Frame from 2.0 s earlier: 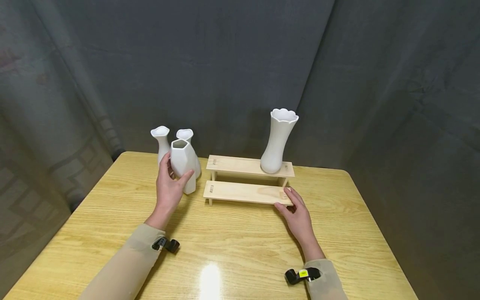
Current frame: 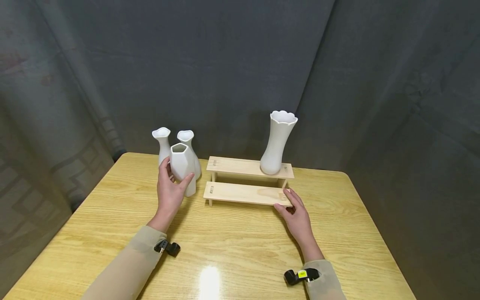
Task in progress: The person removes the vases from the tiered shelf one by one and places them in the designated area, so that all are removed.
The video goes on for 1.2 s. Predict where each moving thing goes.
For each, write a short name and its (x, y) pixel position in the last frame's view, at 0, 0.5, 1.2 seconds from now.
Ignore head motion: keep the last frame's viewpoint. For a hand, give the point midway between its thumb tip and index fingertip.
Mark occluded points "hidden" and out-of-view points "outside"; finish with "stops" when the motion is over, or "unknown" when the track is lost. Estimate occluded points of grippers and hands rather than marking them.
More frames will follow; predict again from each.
left hand: (182, 166) (179, 161) (181, 147)

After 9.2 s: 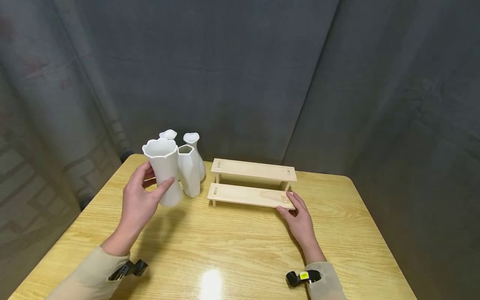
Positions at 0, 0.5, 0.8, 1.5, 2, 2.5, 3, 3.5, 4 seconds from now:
tall white vase with wide scalloped rim: (166, 172) (159, 171) (155, 168) (158, 167) (161, 169) stops
left hand: (165, 171) (158, 168) (154, 166) (155, 165) (159, 166) stops

